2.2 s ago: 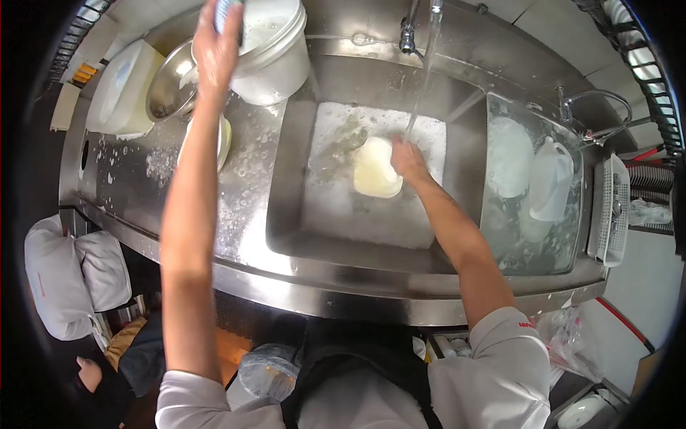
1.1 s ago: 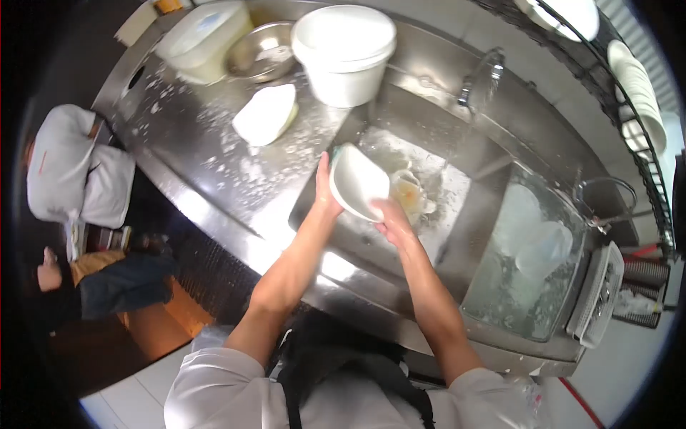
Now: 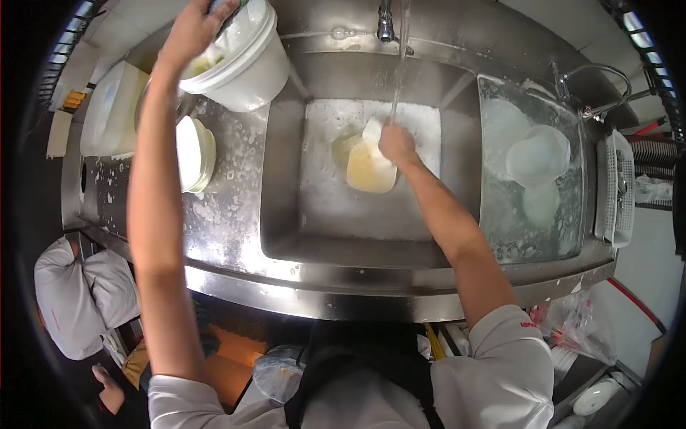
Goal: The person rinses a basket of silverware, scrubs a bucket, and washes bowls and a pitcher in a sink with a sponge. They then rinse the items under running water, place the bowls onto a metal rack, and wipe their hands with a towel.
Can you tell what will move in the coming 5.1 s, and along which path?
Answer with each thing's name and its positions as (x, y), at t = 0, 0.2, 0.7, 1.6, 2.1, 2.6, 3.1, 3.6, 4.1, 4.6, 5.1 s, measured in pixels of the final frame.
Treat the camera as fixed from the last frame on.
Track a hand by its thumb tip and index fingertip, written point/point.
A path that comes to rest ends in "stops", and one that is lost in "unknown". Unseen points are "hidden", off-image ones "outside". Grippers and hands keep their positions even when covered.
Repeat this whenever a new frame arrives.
blue and green sponge: (223, 9) (361, 101) (383, 133) (215, 219) (217, 53) outside (324, 177) (375, 147) (363, 153) (330, 144) (113, 196)
white square bowl: (375, 145) (385, 116) (393, 166) (208, 148) (181, 155) (181, 155) (181, 155) (181, 155) (181, 155) (181, 155) hidden
white square bowl: hidden (373, 168) (373, 168) (373, 168) (373, 168) (371, 162) (376, 164) (392, 156) (398, 135) (369, 162) (172, 152)
left hand: (240, 14)/(239, 2) (352, 108)/(356, 82) (383, 150)/(390, 131) (189, 206)/(209, 186) (225, 66)/(224, 57) outside (323, 170)/(325, 158) (385, 163)/(387, 147) (370, 141)/(367, 144) (331, 143)/(346, 137) (104, 193)/(108, 173)
right hand: (391, 138)/(397, 130) (394, 128)/(392, 126) (406, 162)/(407, 154) (238, 154)/(241, 152) (322, 145)/(330, 139) (386, 156)/(386, 157) (393, 155)/(394, 153) (398, 165)/(398, 165) (412, 154)/(413, 146) (384, 174)/(377, 177) (195, 143)/(203, 142)

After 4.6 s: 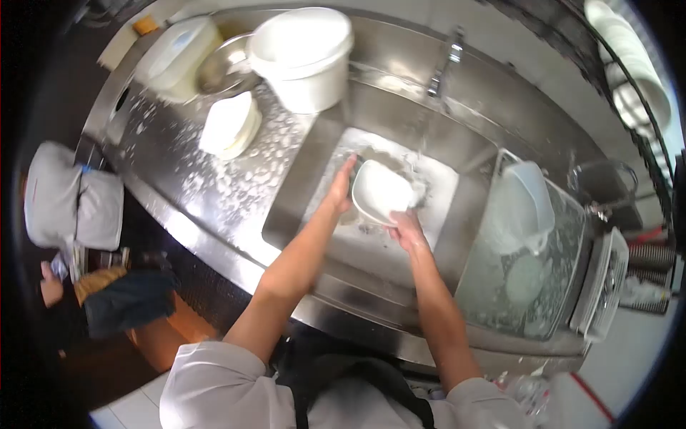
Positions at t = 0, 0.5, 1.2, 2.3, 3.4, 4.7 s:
blue and green sponge: (356, 166) (177, 115) (303, 45) (389, 208) hidden hidden
white square bowl: (383, 193) (223, 114) (224, 119) (224, 119) hidden hidden
white square bowl: hidden (366, 199) (379, 201) (415, 173) (225, 117) (225, 117)
white square bowl: hidden hidden hidden (361, 192) (362, 193) (403, 192)
left hand: (357, 165)/(371, 165) (158, 111)/(168, 98) (318, 40)/(322, 36) (383, 182)/(382, 180) (298, 78)/(300, 77) (409, 203)/(426, 188)
right hand: (392, 209)/(385, 209) (246, 116)/(251, 119) (392, 210)/(396, 210) (416, 198)/(420, 192) (381, 198)/(385, 198) (418, 213)/(415, 205)

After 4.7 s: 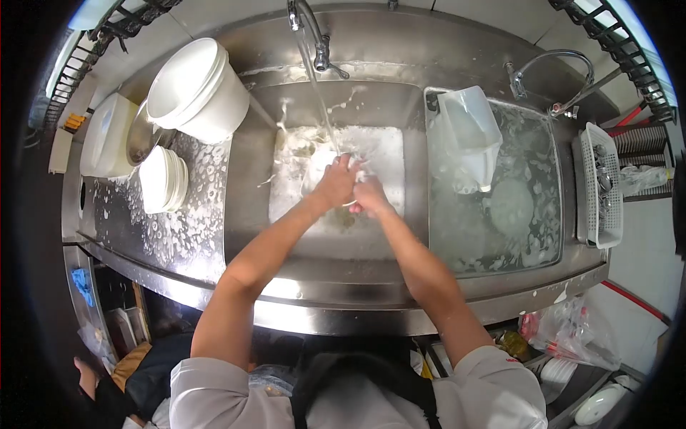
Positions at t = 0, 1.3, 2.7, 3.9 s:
blue and green sponge: hidden (180, 68) (318, 159) (162, 102)
white square bowl: (334, 174) (152, 180) (152, 180) hidden
white square bowl: hidden (303, 183) (358, 152) (147, 179)
left hand: (346, 181)/(357, 160) (169, 87)/(163, 75) (328, 168)/(325, 162) (127, 183)/(142, 179)
right hand: (358, 187)/(354, 181) (192, 165)/(199, 155) (370, 170)/(372, 170) (164, 169)/(172, 162)

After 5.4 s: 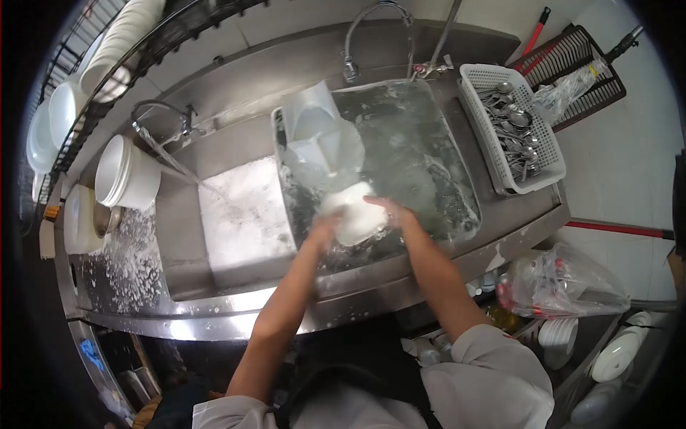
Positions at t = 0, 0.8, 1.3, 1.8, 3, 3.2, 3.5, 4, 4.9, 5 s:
stack of small white saucers: hidden hidden hidden hidden (132, 162) (131, 163) (129, 165) (124, 168) (105, 149) (104, 149)
left hand: (340, 214)/(340, 212) (343, 231)/(341, 221) (120, 188)/(121, 182) (143, 168)/(145, 164) (131, 171)/(134, 160) (126, 172)/(128, 164) (122, 169)/(121, 165) (112, 172)/(113, 169) (95, 156)/(103, 156) (112, 162)/(116, 163)
right hand: (368, 200)/(362, 201) (368, 206)/(375, 201) (342, 201)/(358, 193) (270, 210)/(291, 201) (270, 210)/(293, 202) (267, 211)/(290, 204) (268, 212)/(289, 208) (111, 175)/(106, 169) (104, 146)/(109, 143) (107, 145)/(112, 141)

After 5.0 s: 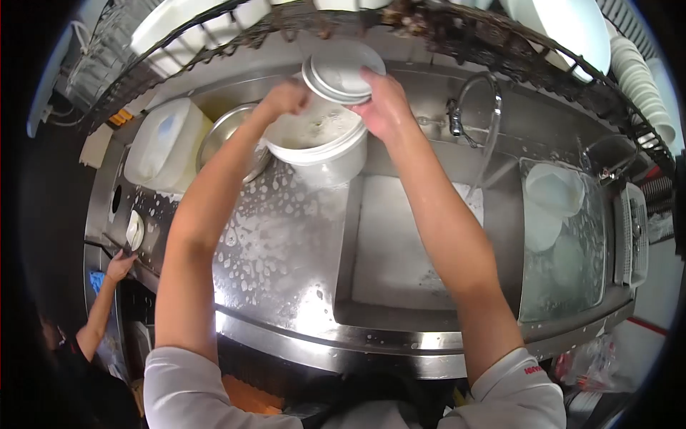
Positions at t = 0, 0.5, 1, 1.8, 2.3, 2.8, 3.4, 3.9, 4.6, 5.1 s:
stack of small white saucers: (343, 72) (467, 199) (453, 212) (468, 220) (479, 213) (461, 219) (469, 202) (452, 215) hidden hidden
left hand: (306, 96)/(304, 101) (307, 142)/(309, 144) (318, 118)/(315, 119) (443, 194)/(435, 193) (448, 208)/(445, 205) (476, 194)/(460, 187) (469, 180)/(467, 181) (441, 195)/(456, 207) (493, 229)/(489, 218) (301, 139)/(297, 129)
right hand: (366, 71)/(360, 70) (477, 204)/(469, 200) (468, 213)/(461, 213) (491, 229)/(489, 230) (497, 213)/(497, 216) (467, 211)/(462, 200) (473, 199)/(462, 194) (467, 212)/(470, 201) unknown

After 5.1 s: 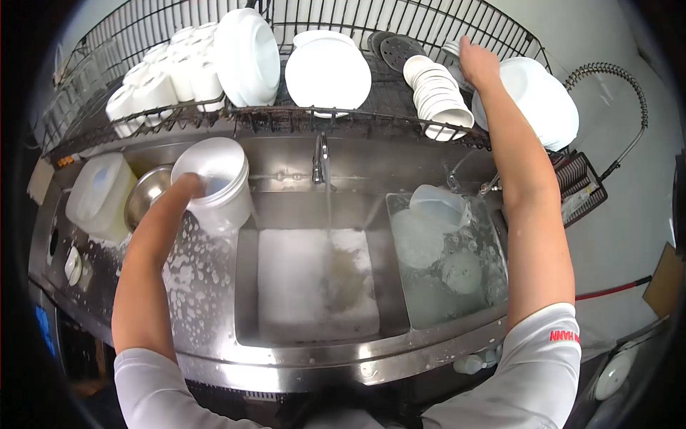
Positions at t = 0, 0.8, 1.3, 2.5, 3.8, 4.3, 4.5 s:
white soup spoons: hidden hidden hidden hidden (335, 229) (364, 225) (442, 261)
left hand: (202, 194)/(200, 187) (244, 184)/(246, 196) (242, 184)/(243, 197) (222, 187)/(220, 195) (335, 223)/(332, 223) (318, 166)/(326, 169) (323, 198)/(331, 202)
right hand: (467, 53)/(468, 46) (468, 64)/(472, 50) (511, 203)/(512, 204) (394, 300)/(406, 297) (333, 236)/(332, 231) (364, 236)/(365, 230) (437, 268)/(441, 263)

